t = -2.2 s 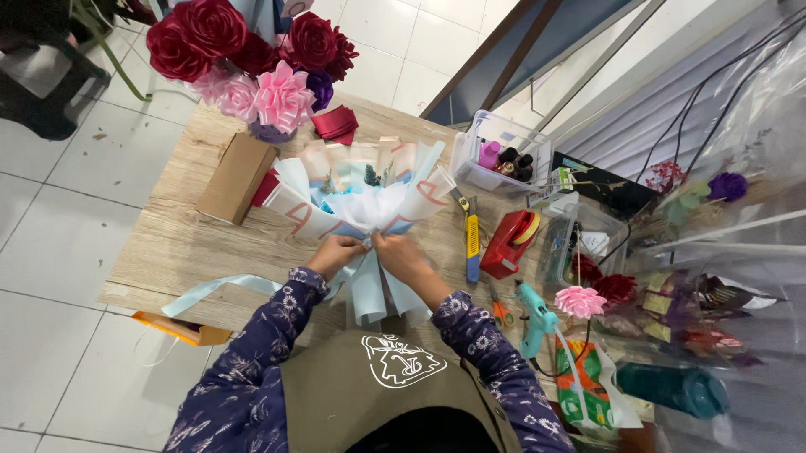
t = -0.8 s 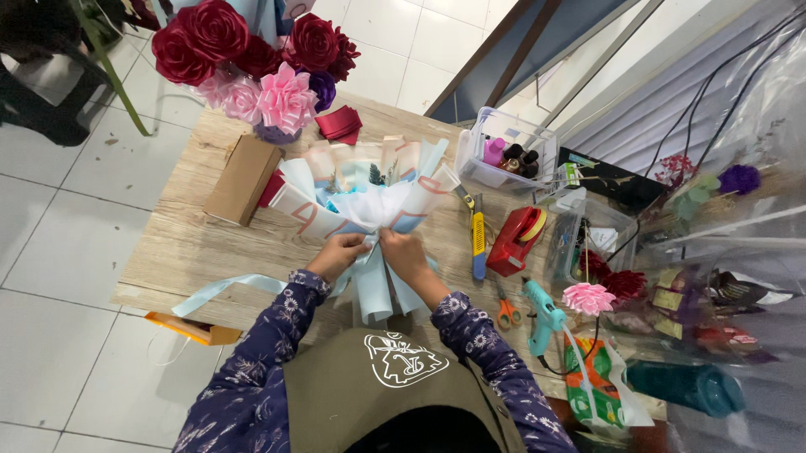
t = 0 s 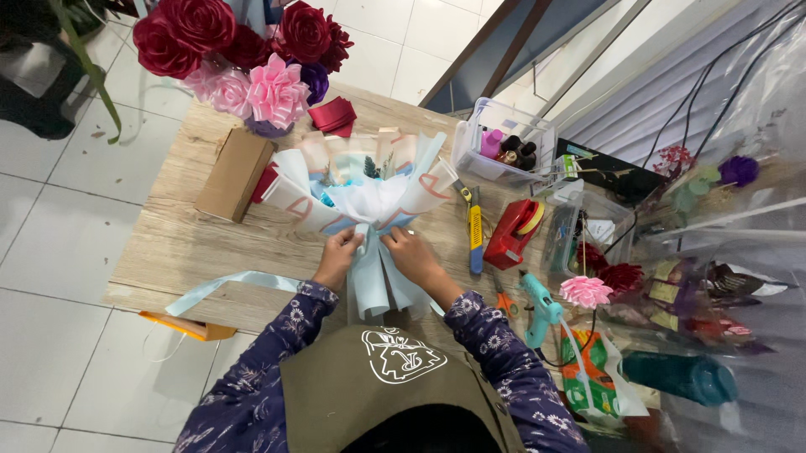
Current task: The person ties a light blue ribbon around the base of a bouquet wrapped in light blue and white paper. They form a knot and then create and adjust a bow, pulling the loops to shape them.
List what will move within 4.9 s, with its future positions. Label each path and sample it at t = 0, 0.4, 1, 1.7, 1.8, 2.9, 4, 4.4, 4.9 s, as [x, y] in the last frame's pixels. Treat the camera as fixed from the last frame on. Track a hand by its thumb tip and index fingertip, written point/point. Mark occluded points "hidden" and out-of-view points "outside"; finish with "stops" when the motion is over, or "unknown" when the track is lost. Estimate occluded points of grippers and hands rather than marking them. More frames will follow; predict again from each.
light blue satin ribbon: [369, 232] [371, 232] [370, 231] [370, 229] [370, 228] [397, 242] stops
bouquet wrapped in blue and white paper: [365, 200] [365, 199] [363, 199] [364, 198] [364, 197] [403, 213] stops
left hand: [365, 232]/[365, 226] [373, 241]/[371, 226] [372, 240]/[366, 227] [369, 238]/[366, 228] [368, 236]/[366, 228] [388, 241]/[389, 237] [397, 249]/[390, 238] stops
right hand: [392, 245]/[386, 243] [383, 246]/[386, 247] [376, 239]/[375, 224] [381, 229]/[378, 223] [381, 229]/[380, 223] [406, 264]/[407, 261] [399, 243]/[398, 237] stops

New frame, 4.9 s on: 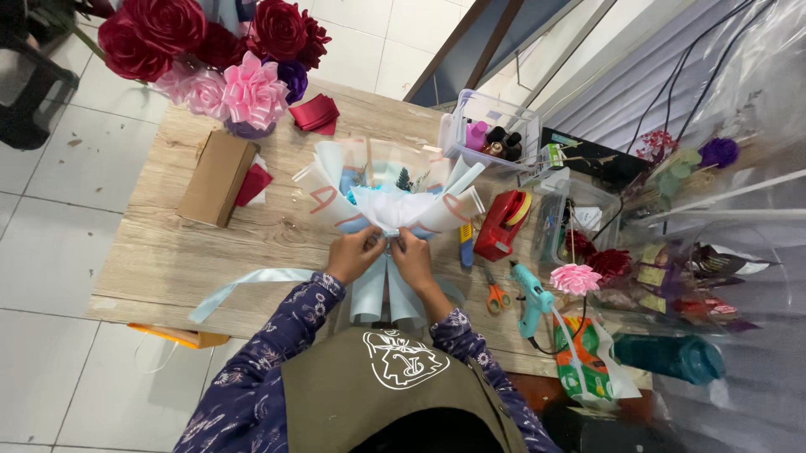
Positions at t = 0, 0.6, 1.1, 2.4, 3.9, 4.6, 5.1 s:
right hand: [392, 239]/[390, 234] [395, 237]/[390, 232] [395, 235]/[392, 232] [410, 252]/[410, 249] [380, 252]/[393, 236] [385, 244]/[386, 235] [388, 247]/[394, 239]

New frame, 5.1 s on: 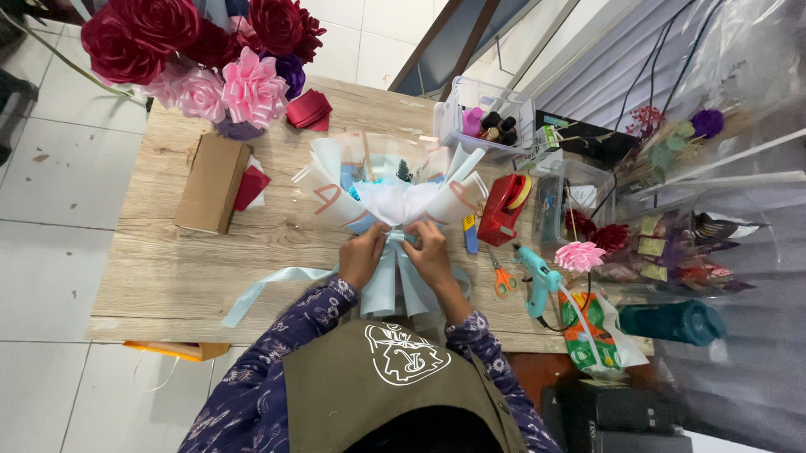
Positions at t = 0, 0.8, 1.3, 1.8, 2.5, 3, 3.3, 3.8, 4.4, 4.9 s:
left hand: [384, 237]/[387, 230] [382, 239]/[386, 232] [382, 240]/[385, 234] [384, 238]/[388, 229] [392, 249]/[399, 246] [388, 245]/[381, 221] [387, 237]/[385, 232] [386, 236]/[383, 234] [375, 237]/[371, 238] [366, 237]/[371, 237]
right hand: [401, 242]/[406, 233] [432, 228]/[424, 231] [395, 235]/[396, 229] [399, 237]/[397, 235] [397, 235]/[401, 226] [394, 234]/[404, 232] [404, 239]/[410, 227] [407, 237]/[408, 237] [421, 235]/[418, 235] [426, 234]/[426, 229]

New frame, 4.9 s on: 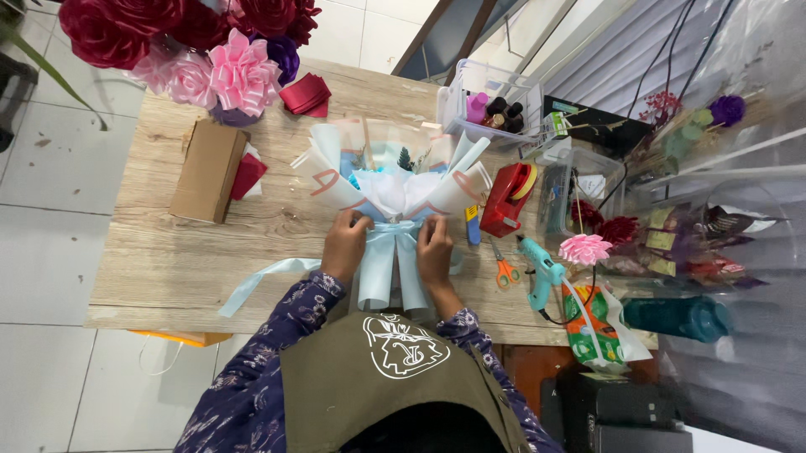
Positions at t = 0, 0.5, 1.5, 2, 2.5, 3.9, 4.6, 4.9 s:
left hand: [364, 228]/[368, 228] [382, 237]/[375, 229] [405, 229]/[406, 220] [394, 231]/[395, 226] stops
right hand: [425, 226]/[425, 220] [422, 233]/[409, 223] [421, 224]/[412, 219] [434, 215]/[433, 211] [404, 226]/[417, 230] [415, 244]/[413, 237] [412, 234]/[417, 225] [404, 226]/[409, 225]

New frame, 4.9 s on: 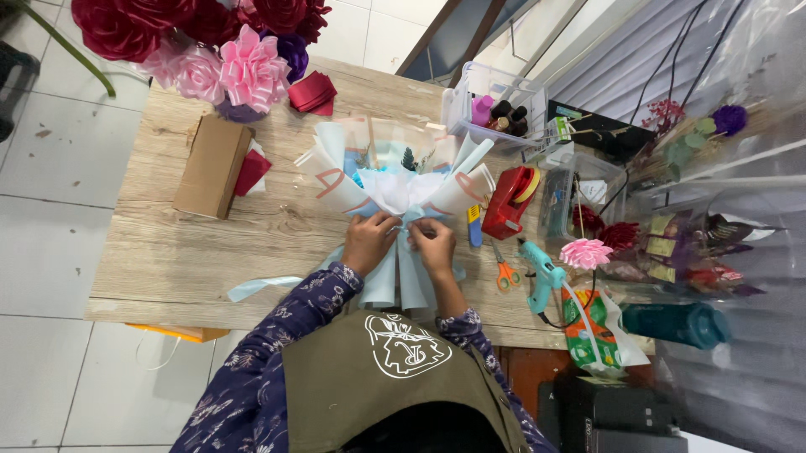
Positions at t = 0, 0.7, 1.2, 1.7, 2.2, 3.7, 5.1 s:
left hand: [397, 232]/[402, 223] [397, 232]/[400, 222] [398, 231]/[400, 220] [374, 226]/[378, 219] [364, 223]/[360, 222] [370, 224]/[363, 228] [401, 227]/[406, 222]
right hand: [408, 225]/[413, 225] [409, 235]/[423, 228] [415, 230]/[421, 227] [404, 231]/[407, 221] [407, 231]/[412, 224] [419, 227]/[417, 218] [434, 216]/[436, 221]

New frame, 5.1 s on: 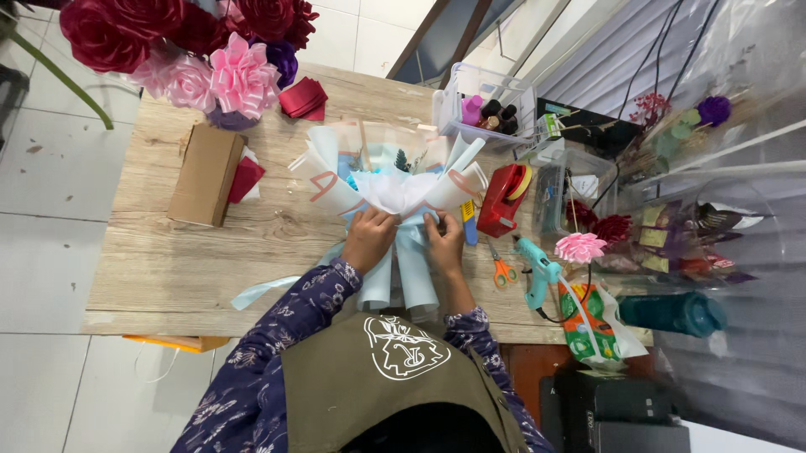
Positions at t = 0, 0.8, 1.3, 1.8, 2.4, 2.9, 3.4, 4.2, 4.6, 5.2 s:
light blue satin ribbon: [407, 223] [403, 223] [404, 222] [394, 222] [389, 224] [404, 225] [404, 226] [391, 219] stops
left hand: [394, 228]/[399, 222] [397, 229]/[395, 220] [398, 228]/[398, 221] [387, 233]/[388, 213] [382, 233]/[381, 227] [399, 232]/[394, 225] [396, 231]/[394, 225] [382, 228]/[386, 214] [356, 221]/[359, 217] [384, 224]/[377, 221]
right hand: [427, 215]/[429, 220] [410, 238]/[412, 233] [413, 239]/[413, 233] [401, 235]/[392, 227] [393, 231]/[395, 232] [412, 230]/[421, 232] [425, 228]/[425, 225] [395, 228]/[392, 222] stops

